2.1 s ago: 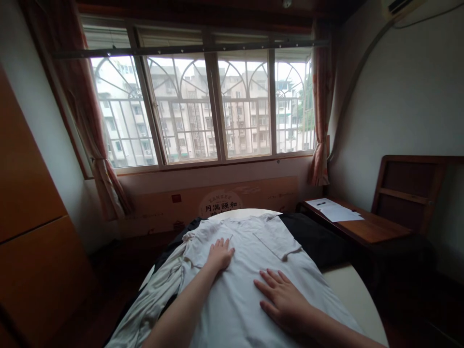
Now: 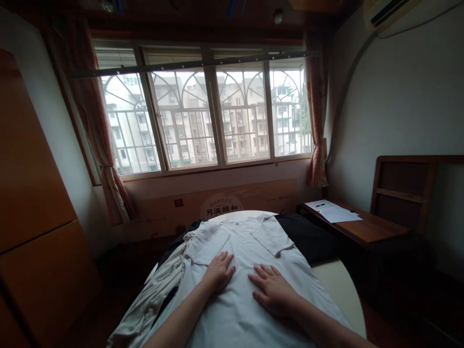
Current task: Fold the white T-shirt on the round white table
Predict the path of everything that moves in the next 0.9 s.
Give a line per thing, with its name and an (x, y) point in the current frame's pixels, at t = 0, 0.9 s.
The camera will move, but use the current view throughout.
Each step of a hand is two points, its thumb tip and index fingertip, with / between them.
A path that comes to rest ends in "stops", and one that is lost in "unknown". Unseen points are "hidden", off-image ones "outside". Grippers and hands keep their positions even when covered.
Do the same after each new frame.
left hand: (234, 267)/(232, 256) (227, 273)/(229, 271)

